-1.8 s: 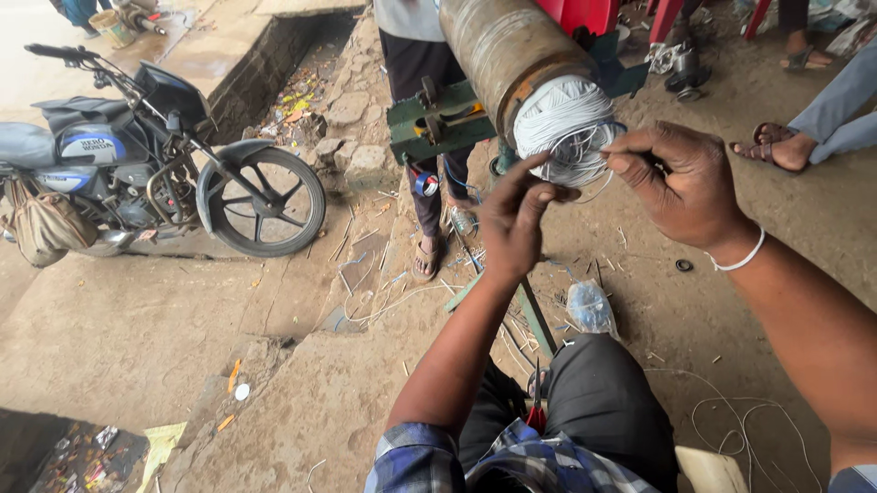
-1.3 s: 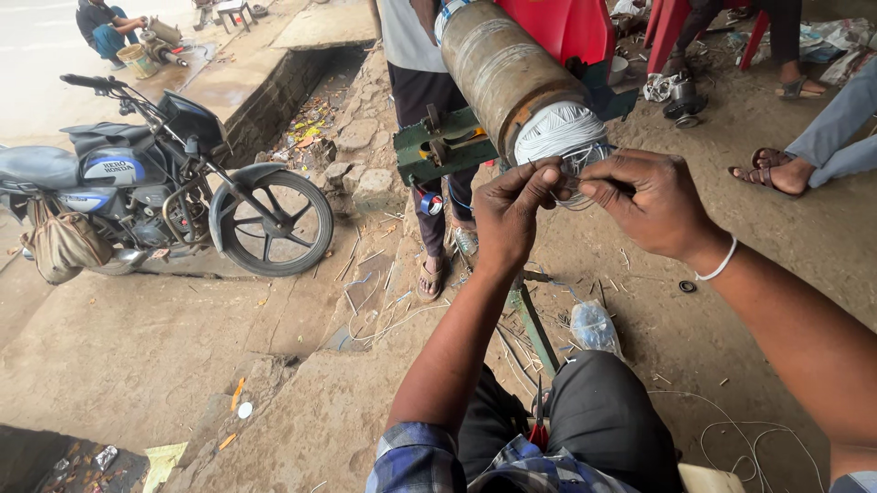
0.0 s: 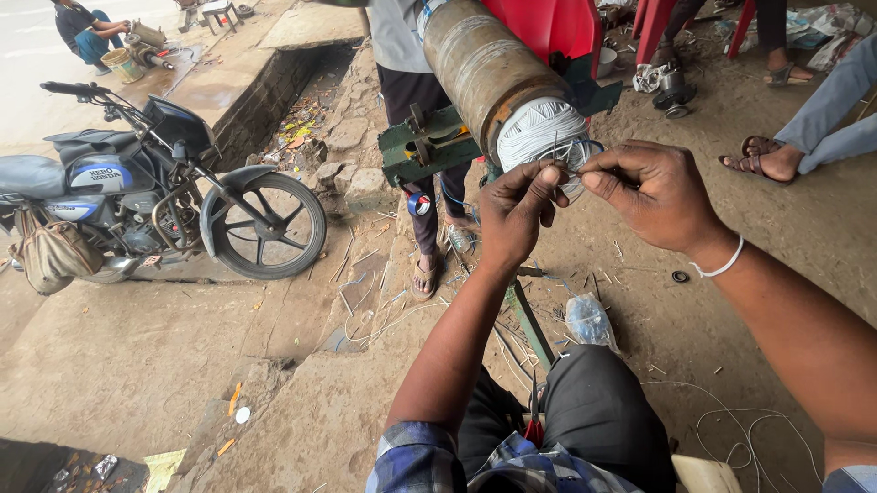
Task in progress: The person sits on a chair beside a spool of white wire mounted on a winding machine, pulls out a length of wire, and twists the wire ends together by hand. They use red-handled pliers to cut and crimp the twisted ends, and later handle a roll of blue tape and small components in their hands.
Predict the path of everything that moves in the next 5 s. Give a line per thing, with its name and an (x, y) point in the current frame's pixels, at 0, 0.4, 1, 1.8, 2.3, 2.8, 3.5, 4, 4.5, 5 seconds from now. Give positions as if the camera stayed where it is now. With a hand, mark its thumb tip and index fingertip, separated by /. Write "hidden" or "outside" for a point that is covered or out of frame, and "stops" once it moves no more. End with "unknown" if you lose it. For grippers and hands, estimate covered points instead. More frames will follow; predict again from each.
white wire leads: (573, 173) (557, 178) (568, 184) (561, 192) (556, 193) (563, 194) (567, 195) (578, 218) (577, 224) (580, 231)
left hand: (551, 172)/(561, 168) (541, 178)/(544, 169) (562, 199)/(565, 182) (546, 197)/(556, 199) (544, 197)/(552, 197) (555, 201)/(557, 200) (561, 206)/(563, 206) (568, 228)/(565, 226) (570, 234)/(564, 233) (571, 234)/(558, 237)
right hand: (587, 180)/(589, 172) (574, 182)/(578, 175) (583, 186)/(581, 181) (574, 208)/(572, 193) (569, 206)/(568, 196) (574, 205)/(575, 200) (577, 208)/(578, 200) (583, 230)/(587, 219) (579, 244)/(587, 228) (583, 247)/(595, 234)

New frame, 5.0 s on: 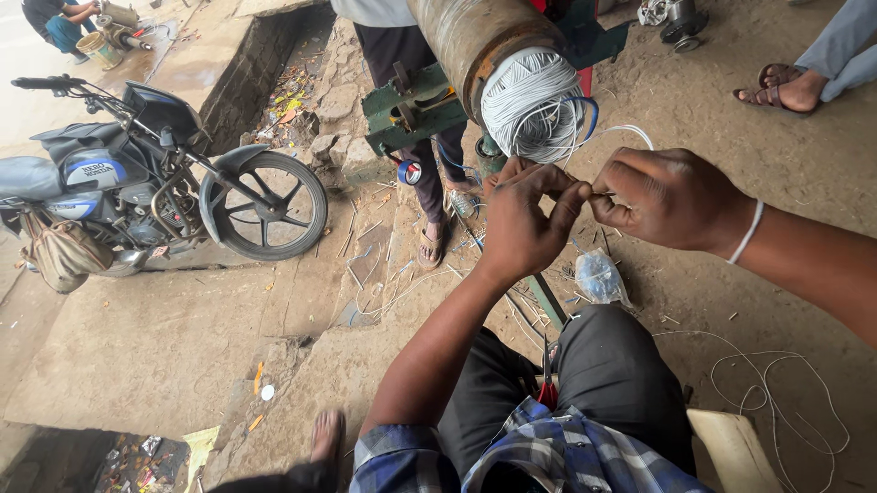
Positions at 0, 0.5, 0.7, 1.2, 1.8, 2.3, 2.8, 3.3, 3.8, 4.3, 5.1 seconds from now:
white wire leads: (593, 189) (578, 188) (578, 193) (595, 185) (626, 175) (635, 191) (596, 193) (589, 188) (585, 203) (608, 201) (626, 196)
left hand: (584, 194)/(569, 198) (570, 194)/(562, 198) (575, 202)/(568, 202) (592, 196)/(586, 195) (619, 189)/(613, 190) (622, 195)/(612, 196) (590, 192)/(581, 194) (583, 187)/(574, 202) (579, 211)/(575, 211) (584, 203)/(578, 203) (604, 199)/(600, 198)
right hand: (597, 206)/(609, 191) (580, 205)/(595, 189) (582, 210)/(596, 204) (609, 205)/(607, 191) (653, 198)/(642, 183) (638, 204)/(637, 189) (616, 211)/(609, 196) (609, 204)/(601, 187) (592, 219)/(599, 206) (619, 270)/(623, 261) (500, 348)/(501, 346)

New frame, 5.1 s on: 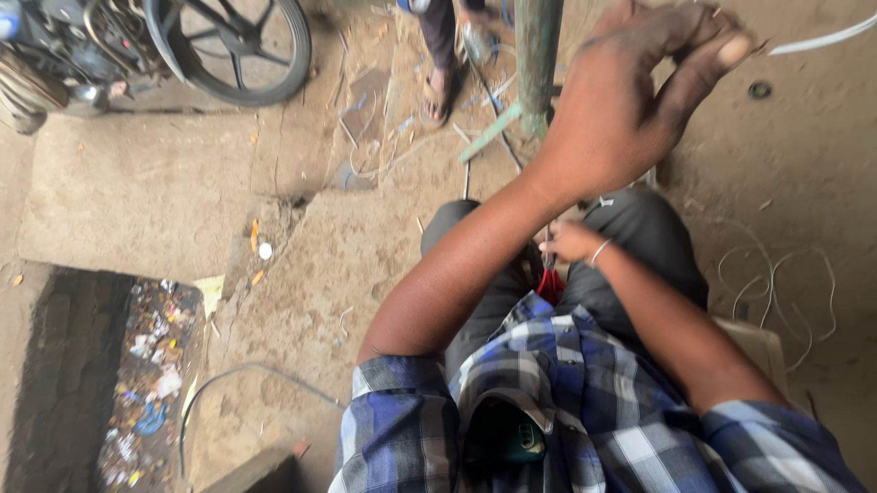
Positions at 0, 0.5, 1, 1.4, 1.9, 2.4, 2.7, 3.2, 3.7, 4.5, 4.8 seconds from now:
red-handled scissors: (550, 274) (495, 160) outside outside outside stops
red-handled pliers: hidden hidden hidden hidden hidden (607, 212) (663, 242) (697, 213) (675, 125) (686, 71) (674, 66)
white wire leads: (776, 49) (830, 1) outside outside (738, 20) (730, 26) (757, 20) (730, 62) (743, 52) (718, 35) (697, 32)
left hand: (737, 54)/(722, 51) (798, 8)/(772, 9) outside outside (710, 22)/(705, 12) (691, 38)/(691, 28) (712, 37)/(713, 30) (694, 68)/(694, 59) (714, 54)/(699, 53) (700, 34)/(681, 62) (675, 30)/(660, 58)
right hand: (513, 235)/(514, 232) (515, 158)/(502, 142) outside outside (502, 268)/(511, 259) (565, 185)/(554, 179) (644, 221)/(625, 215) (664, 226)/(641, 209) (632, 160)/(642, 122) (644, 46)/(682, 2) (640, 55)/(666, 22)

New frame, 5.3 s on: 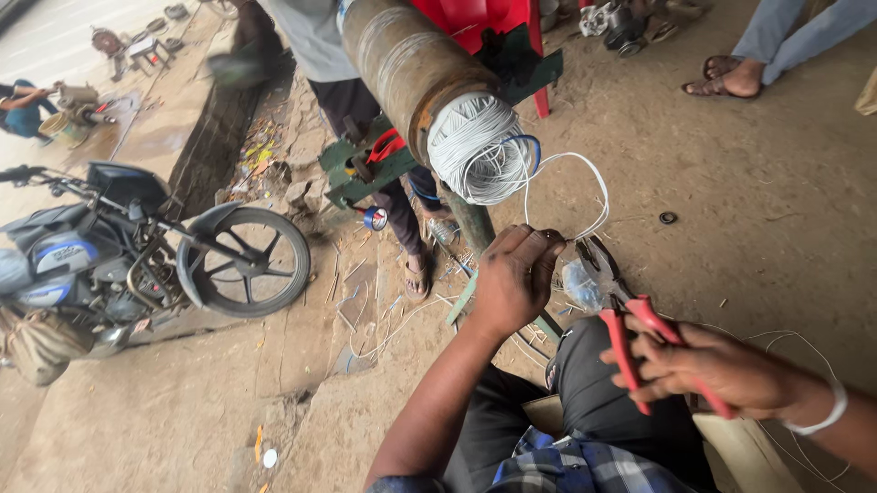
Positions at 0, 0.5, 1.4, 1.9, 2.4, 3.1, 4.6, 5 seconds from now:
red-handled pliers: (633, 315) (643, 318) (549, 250) (549, 261) (590, 317) (591, 282) (579, 269) (575, 272)
white wire leads: (575, 237) (576, 239) (555, 222) (539, 226) (565, 245) (569, 239) stops
left hand: (557, 249)/(557, 243) (554, 257)/(559, 246) (543, 227)/(544, 234) (522, 230)/(531, 240) (536, 258)/(549, 248) (551, 256)/(556, 245) (552, 249)/(555, 241) (560, 247)/(557, 244)
right hand: (651, 343)/(625, 337) (646, 320)/(615, 332) (515, 257)/(520, 222) (528, 269)/(526, 233) (592, 341)/(570, 318) (576, 305)/(576, 277) (561, 280)/(563, 248) (549, 283)/(553, 260)

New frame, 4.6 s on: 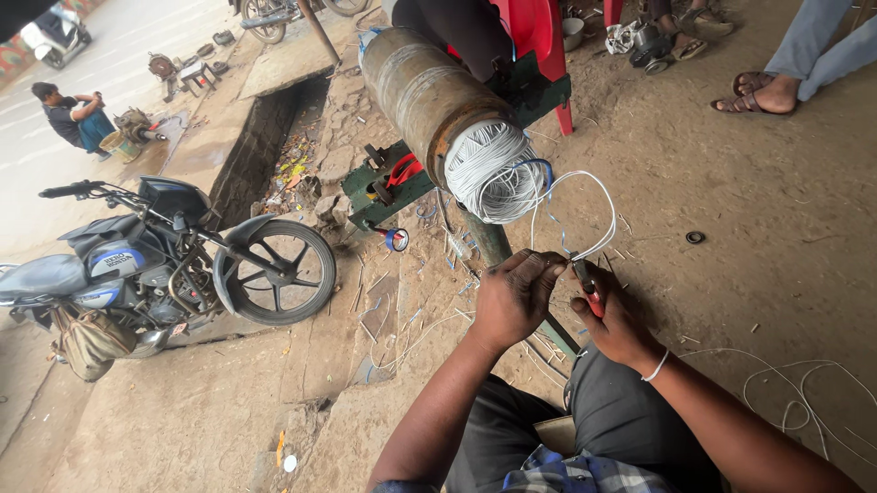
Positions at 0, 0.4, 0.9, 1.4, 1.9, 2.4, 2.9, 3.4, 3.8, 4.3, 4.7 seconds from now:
red-handled pliers: (589, 289) (584, 292) (602, 304) (604, 311) (609, 303) (609, 294) (595, 293) (595, 289) (600, 287) (595, 290) (594, 291)
left hand: (558, 269)/(561, 261) (566, 267)/(564, 264) (559, 270)/(566, 260) (561, 275)/(563, 261) (561, 275)/(562, 252) (561, 265)/(558, 268) (547, 276)/(544, 252) (538, 272)/(549, 243) (548, 272)/(557, 251) (545, 283)/(552, 250) (545, 270)/(549, 253)
right hand: (571, 299)/(573, 267) (558, 302)/(562, 279) (587, 325)/(583, 299) (597, 342)/(590, 315) (598, 337)/(605, 303) (595, 318)/(603, 274) (581, 320)/(587, 276) (582, 319)/(587, 276) (587, 314)/(592, 271) (583, 319)/(587, 277) (583, 325)/(585, 285)

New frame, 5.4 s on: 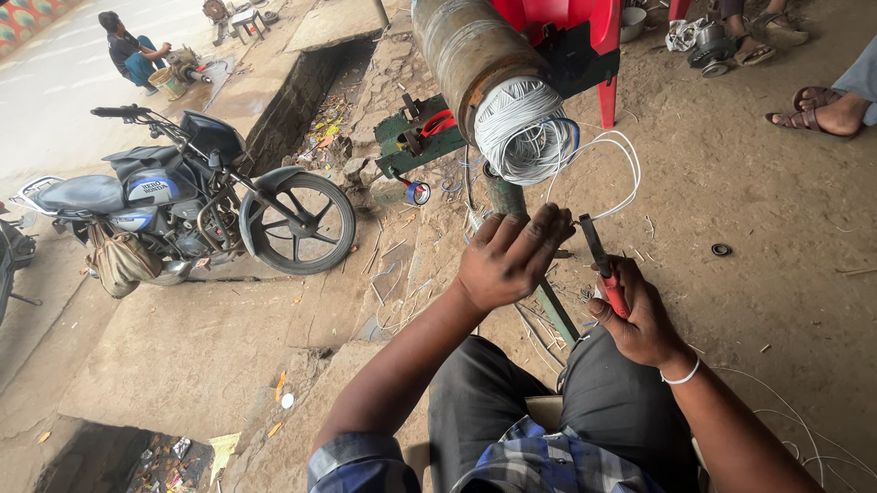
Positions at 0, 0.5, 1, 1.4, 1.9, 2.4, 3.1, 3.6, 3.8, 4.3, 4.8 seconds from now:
red-handled pliers: (606, 270) (606, 269) (610, 268) (610, 270) (608, 272) (641, 258) (622, 252) (654, 282) (681, 275) (637, 243) (611, 210)
white wire leads: (586, 219) (588, 217) (592, 216) (591, 217) (585, 222) (610, 209) (618, 206) (633, 202) (641, 192) (632, 182) (610, 160)
left hand: (554, 236)/(563, 211) (555, 239)/(568, 211) (576, 230)/(577, 222) (556, 237)/(574, 212) (568, 235)/(572, 224) (566, 231)/(579, 222) (591, 222)/(589, 211) (592, 223)/(611, 209) (598, 220)/(614, 205) (576, 210)/(601, 176) (570, 184)/(584, 160)
right hand: (586, 302)/(596, 268) (587, 301)/(596, 265) (593, 300)/(602, 265) (591, 304)/(598, 271) (595, 302)/(604, 265) (629, 292)/(637, 255) (608, 272)/(617, 242) (645, 310)/(635, 303) (671, 307)/(668, 305) (613, 260)/(614, 219) (592, 225)/(586, 181)

